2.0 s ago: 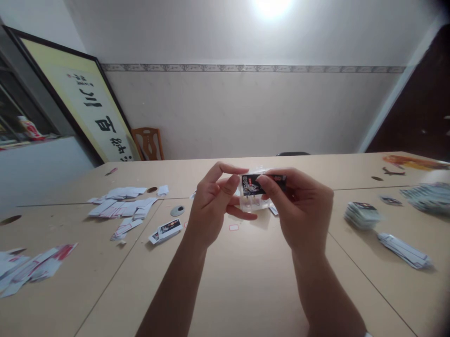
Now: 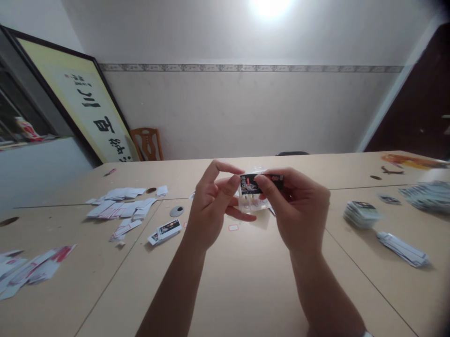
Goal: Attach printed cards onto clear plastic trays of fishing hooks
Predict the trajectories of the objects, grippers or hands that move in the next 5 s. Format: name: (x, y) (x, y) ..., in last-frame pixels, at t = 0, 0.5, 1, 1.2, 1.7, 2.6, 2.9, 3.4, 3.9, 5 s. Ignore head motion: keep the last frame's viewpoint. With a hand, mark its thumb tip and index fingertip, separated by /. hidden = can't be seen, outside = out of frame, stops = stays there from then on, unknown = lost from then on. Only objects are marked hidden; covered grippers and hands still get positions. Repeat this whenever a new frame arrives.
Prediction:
clear plastic tray of fishing hooks: (253, 195) (253, 194) (253, 194) (253, 194) (253, 195) (252, 193) (252, 190) (251, 181) (252, 180) (250, 189)
black printed label: (261, 183) (260, 183) (260, 183) (260, 183) (260, 184) (258, 182) (257, 182) (252, 179) stops
left hand: (247, 173)/(241, 177) (243, 173)/(238, 177) (240, 174)/(239, 172) (242, 173)/(240, 174) (242, 175)/(240, 177) (249, 175)/(240, 179) (250, 181)/(239, 179) (246, 180)/(241, 177) (245, 183)/(241, 178) (237, 174)/(229, 174)
right hand: (258, 177)/(259, 181) (259, 177)/(258, 181) (258, 177)/(258, 181) (258, 177)/(258, 181) (257, 178)/(258, 180) (256, 178)/(255, 182) (254, 176)/(254, 179) (258, 171)/(253, 178) (266, 170)/(254, 181) (266, 171)/(267, 185)

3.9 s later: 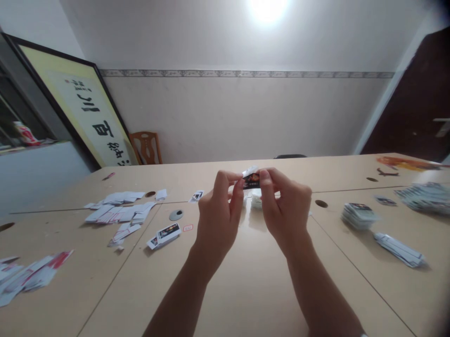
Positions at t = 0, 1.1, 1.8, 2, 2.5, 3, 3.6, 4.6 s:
clear plastic tray of fishing hooks: (252, 183) (250, 192) (250, 194) (250, 195) (249, 195) (250, 195) (250, 195) (244, 194)
black printed label: (252, 181) (250, 180) (250, 182) (250, 182) (250, 183) (250, 183) (249, 182) (243, 179)
left hand: (245, 186)/(241, 181) (237, 177)/(229, 178) (241, 174)/(232, 180) (241, 176)/(233, 181) (241, 178)/(233, 182) (240, 183)/(233, 183) (239, 175)/(229, 180) (248, 182)/(223, 175)
right hand: (265, 174)/(253, 184) (265, 175)/(266, 188) (268, 177)/(267, 191) (268, 177)/(268, 192) (268, 177)/(268, 192) (268, 178)/(267, 192) (263, 176)/(271, 186) (257, 186)/(255, 173)

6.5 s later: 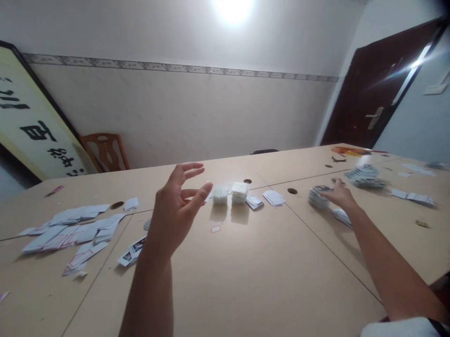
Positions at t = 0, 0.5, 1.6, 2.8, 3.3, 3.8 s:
stack of black printed cards: (134, 252) (134, 252) (130, 253) (188, 210) stops

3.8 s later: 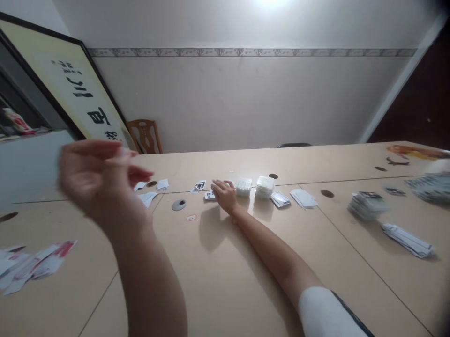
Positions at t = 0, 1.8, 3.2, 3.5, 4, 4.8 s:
black printed card with white backing: hidden (179, 172) (218, 160) (213, 159) (211, 158) (231, 157)
stack of white paper slips: (303, 198) (303, 198) hidden (301, 197) (306, 195) (297, 205)
left hand: (127, 158)/(113, 146) (172, 175)/(167, 170) (223, 170)/(219, 162) (220, 168)/(214, 159) (216, 167)/(210, 159) (235, 172)/(229, 160)

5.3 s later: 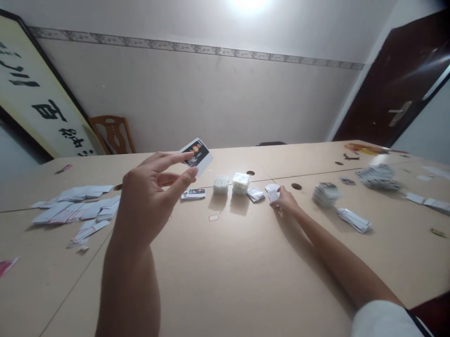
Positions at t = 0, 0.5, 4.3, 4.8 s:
right hand: (271, 202)/(277, 192) (271, 183)/(274, 181) (275, 178)/(276, 176) (251, 193)/(256, 184)

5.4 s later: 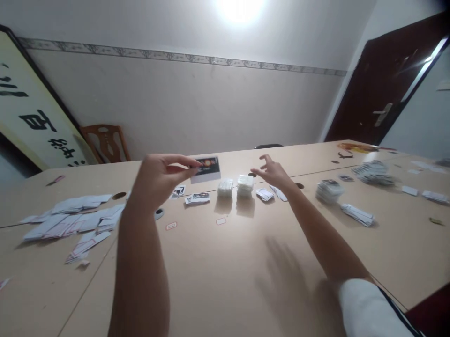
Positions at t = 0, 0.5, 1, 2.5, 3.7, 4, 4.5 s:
black printed card with white backing: (206, 168) (210, 166) (218, 170) (218, 171) (219, 162) (219, 164) (215, 165)
left hand: (201, 169)/(197, 165) (204, 170)/(200, 166) (219, 175)/(223, 172) (218, 172)/(223, 174) (220, 168)/(223, 169) (216, 168)/(221, 172) (208, 168)/(211, 170)
right hand: (251, 169)/(258, 160) (224, 173)/(223, 173) (219, 172)/(221, 177) (220, 170)/(218, 176) (222, 170)/(223, 174) (222, 171)/(221, 175) (225, 170)/(226, 173)

